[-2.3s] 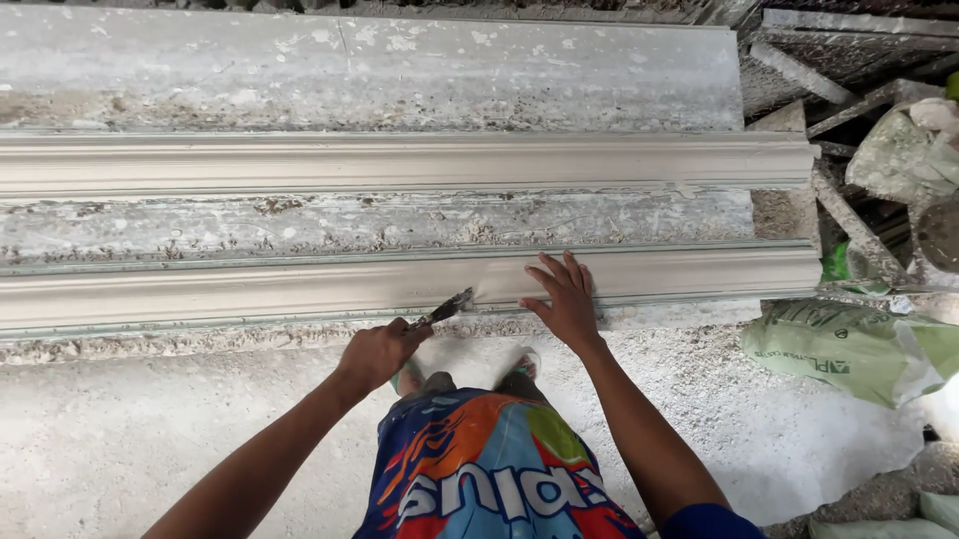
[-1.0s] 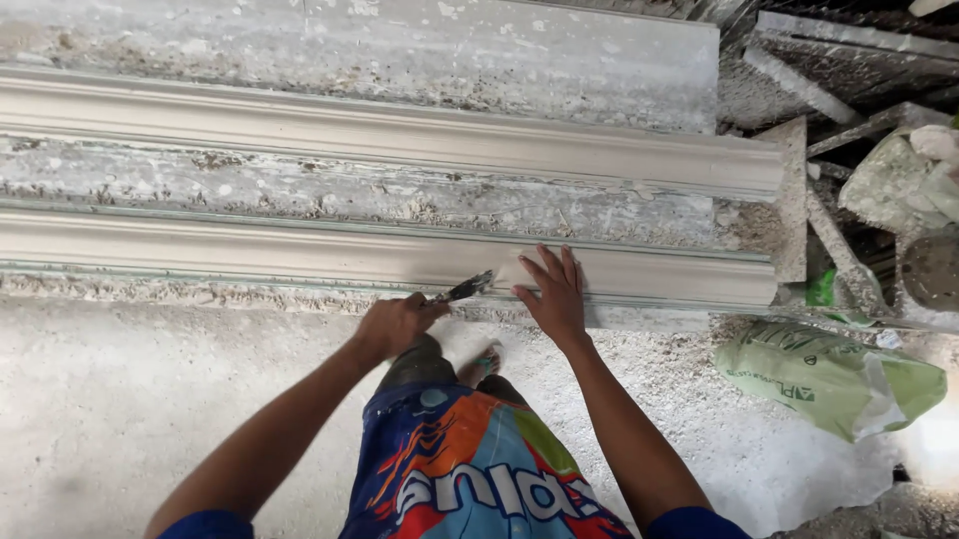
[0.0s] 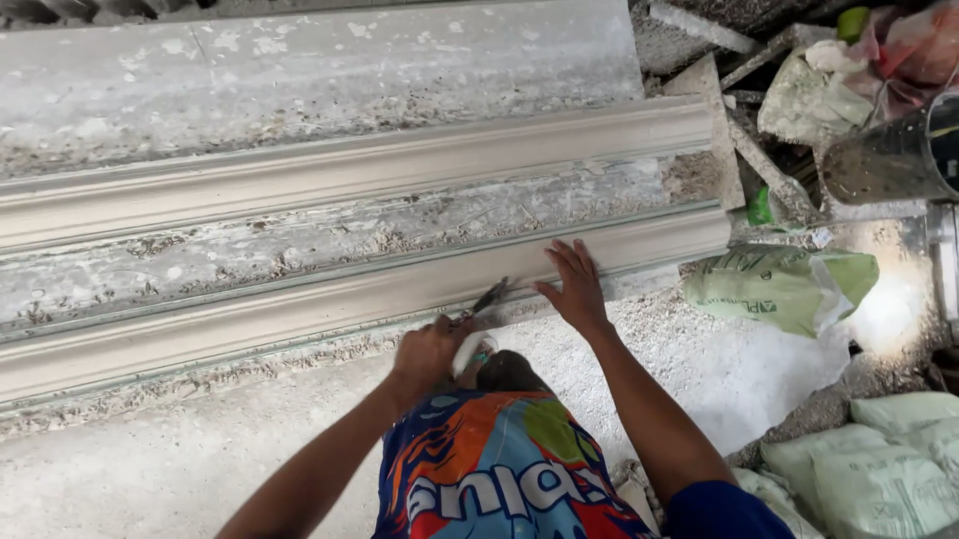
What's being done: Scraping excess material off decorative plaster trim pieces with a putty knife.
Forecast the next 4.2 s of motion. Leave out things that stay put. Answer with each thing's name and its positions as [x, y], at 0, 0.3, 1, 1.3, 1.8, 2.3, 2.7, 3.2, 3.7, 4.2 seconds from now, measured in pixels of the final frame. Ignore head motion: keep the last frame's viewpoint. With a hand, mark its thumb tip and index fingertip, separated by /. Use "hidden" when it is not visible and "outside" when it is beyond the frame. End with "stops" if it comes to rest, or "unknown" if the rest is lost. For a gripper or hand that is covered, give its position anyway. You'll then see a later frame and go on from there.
putty knife with purple handle: [478, 305] [536, 298] [580, 306] [571, 303] [600, 297] [632, 297] [665, 289] [685, 295] [696, 291] [708, 286]
left hand: [463, 343]/[477, 322] [519, 323]/[533, 315] [567, 333]/[570, 324] [557, 330]/[560, 321] [584, 322]/[590, 313] [615, 321]/[624, 313] [646, 313]/[655, 307] [668, 323]/[676, 314] [682, 312]/[689, 305] [694, 308]/[697, 302]
right hand: [533, 288]/[544, 252] [564, 283]/[574, 250] [642, 290]/[650, 255] [652, 283]/[655, 250] [656, 281]/[660, 249] [664, 283]/[662, 251] [691, 278]/[693, 245] [727, 280]/[733, 249] [736, 277]/[741, 246] [745, 273]/[776, 237]

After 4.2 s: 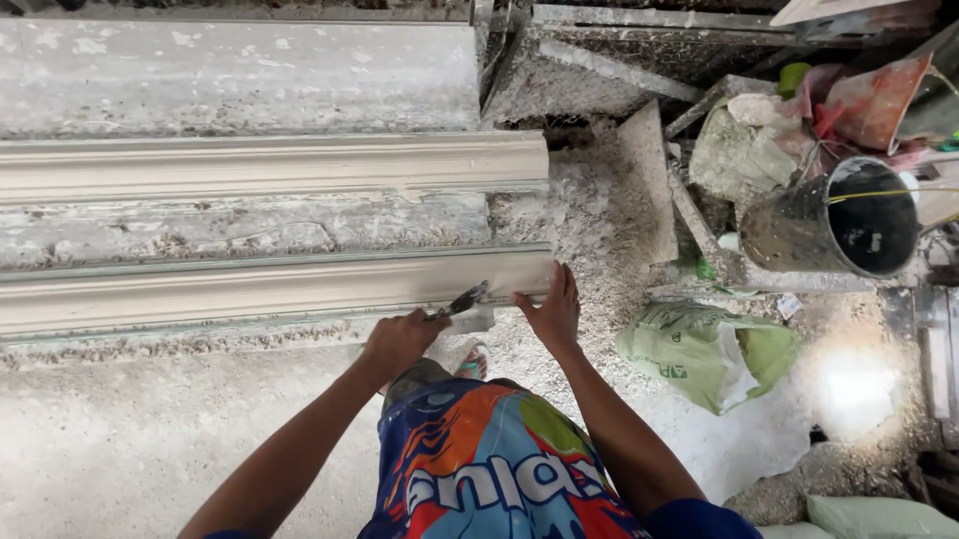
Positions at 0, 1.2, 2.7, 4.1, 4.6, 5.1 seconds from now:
putty knife with purple handle: [457, 305] [478, 302] [521, 291] [420, 314] [327, 419] [242, 490]
left hand: [435, 327]/[445, 322] [454, 324]/[466, 319] [498, 313]/[508, 310] [427, 334]/[418, 313] [341, 424]/[322, 408] [266, 512]/[252, 496]
right hand: [513, 297]/[555, 262] [526, 291]/[558, 283] [559, 294]/[560, 286] [584, 292]/[577, 295] [489, 286]/[485, 294] [354, 389]/[357, 389]

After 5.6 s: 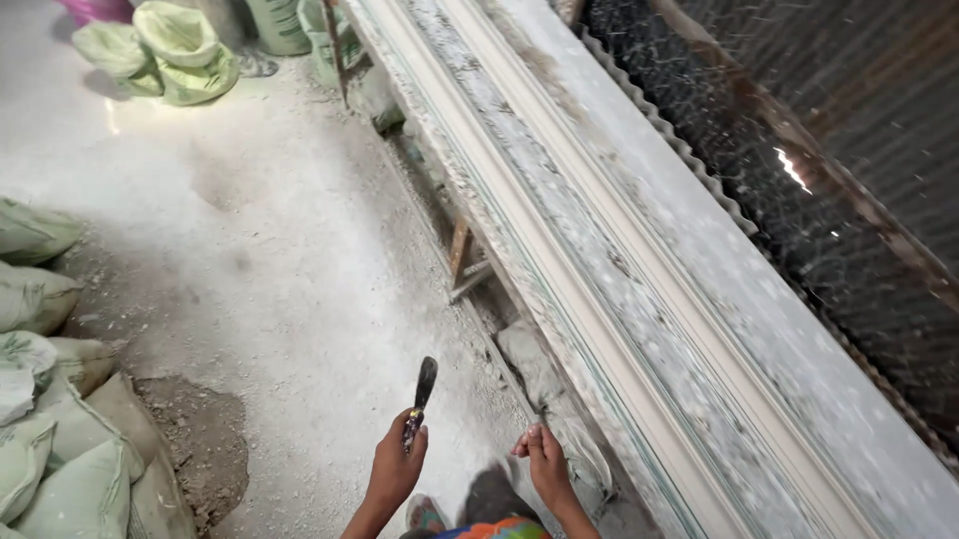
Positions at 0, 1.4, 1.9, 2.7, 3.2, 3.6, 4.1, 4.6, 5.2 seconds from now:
putty knife with purple handle: [420, 401] outside outside outside outside outside stops
left hand: [422, 433]/[417, 414] outside outside outside outside outside stops
right hand: [532, 430]/[525, 444] [422, 20]/[419, 18] outside/[455, 2] outside outside outside stops

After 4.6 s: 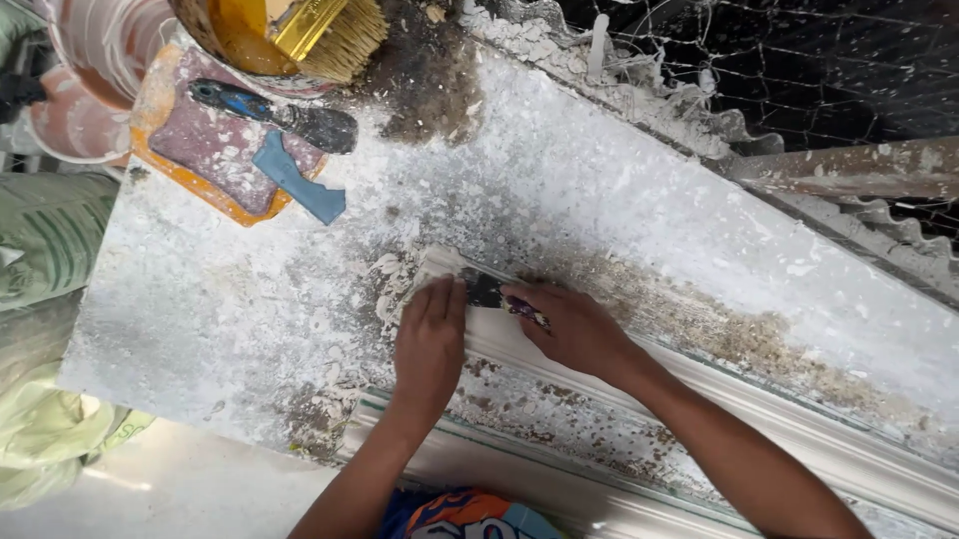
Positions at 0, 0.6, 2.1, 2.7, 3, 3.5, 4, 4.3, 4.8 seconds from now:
putty knife with purple handle: [503, 299] [496, 297] [484, 289] [479, 294] [490, 303] [517, 389] [448, 419] [414, 367] [392, 275]
left hand: [458, 303]/[464, 278] [451, 304]/[456, 280] [441, 286]/[441, 268] [433, 286]/[434, 274] [447, 298]/[447, 286] [541, 413]/[517, 366] [455, 449]/[451, 413] [447, 374]/[451, 339] [391, 293]/[422, 288]
right hand: [522, 317]/[504, 283] [518, 317]/[501, 282] [498, 304]/[484, 273] [490, 311]/[480, 278] [506, 322]/[492, 287] [536, 438]/[535, 391] [595, 448]/[612, 426] [614, 412]/[653, 397] [627, 417]/[660, 405]

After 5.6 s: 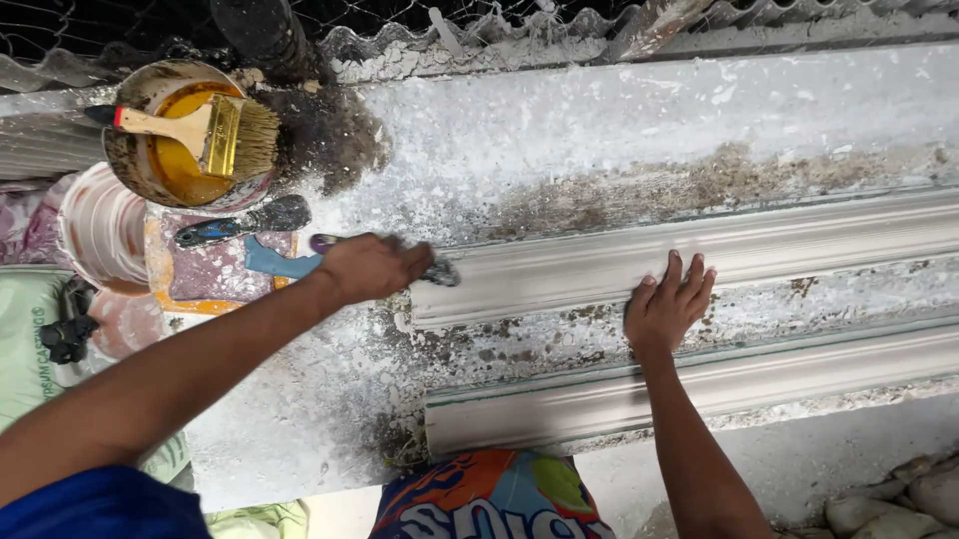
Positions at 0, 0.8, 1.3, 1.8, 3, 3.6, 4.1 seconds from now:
putty knife with purple handle: [393, 258] [423, 255] [438, 251] [444, 249] [493, 241] [530, 240] [560, 261]
left hand: [392, 266]/[417, 258] [427, 263]/[450, 253] [442, 261]/[462, 253] [448, 261]/[467, 253] [504, 256]/[517, 244] [544, 250]/[554, 236] [586, 253]/[582, 224]
right hand: [650, 279]/[675, 252] [651, 274]/[674, 248] [651, 276]/[674, 249] [654, 279]/[676, 252] [648, 276]/[675, 249] [645, 280]/[672, 253] [640, 308]/[671, 268]

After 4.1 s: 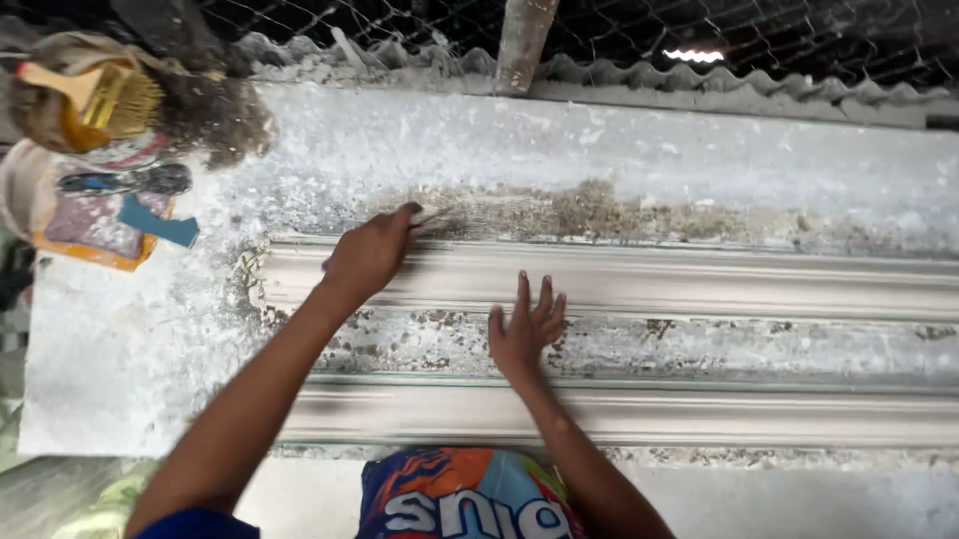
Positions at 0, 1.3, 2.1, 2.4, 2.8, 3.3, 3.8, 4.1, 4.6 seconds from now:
putty knife with purple handle: [387, 240] [434, 247] [454, 243] [490, 244] [496, 241] [502, 238] [550, 245] [567, 245] [594, 241]
left hand: [412, 236]/[415, 209] [447, 257]/[460, 250] [465, 253]/[474, 253] [504, 256]/[514, 252] [507, 252]/[517, 249] [516, 254]/[524, 250] [565, 258]/[569, 254] [581, 258]/[586, 254] [615, 261]/[617, 252]
right hand: [493, 310]/[521, 272] [662, 293]/[680, 266] [662, 291]/[679, 265] [663, 290]/[681, 264] [662, 289]/[681, 262] [669, 290]/[687, 263] [670, 292]/[688, 266] [676, 294]/[695, 267] [682, 297]/[704, 269]

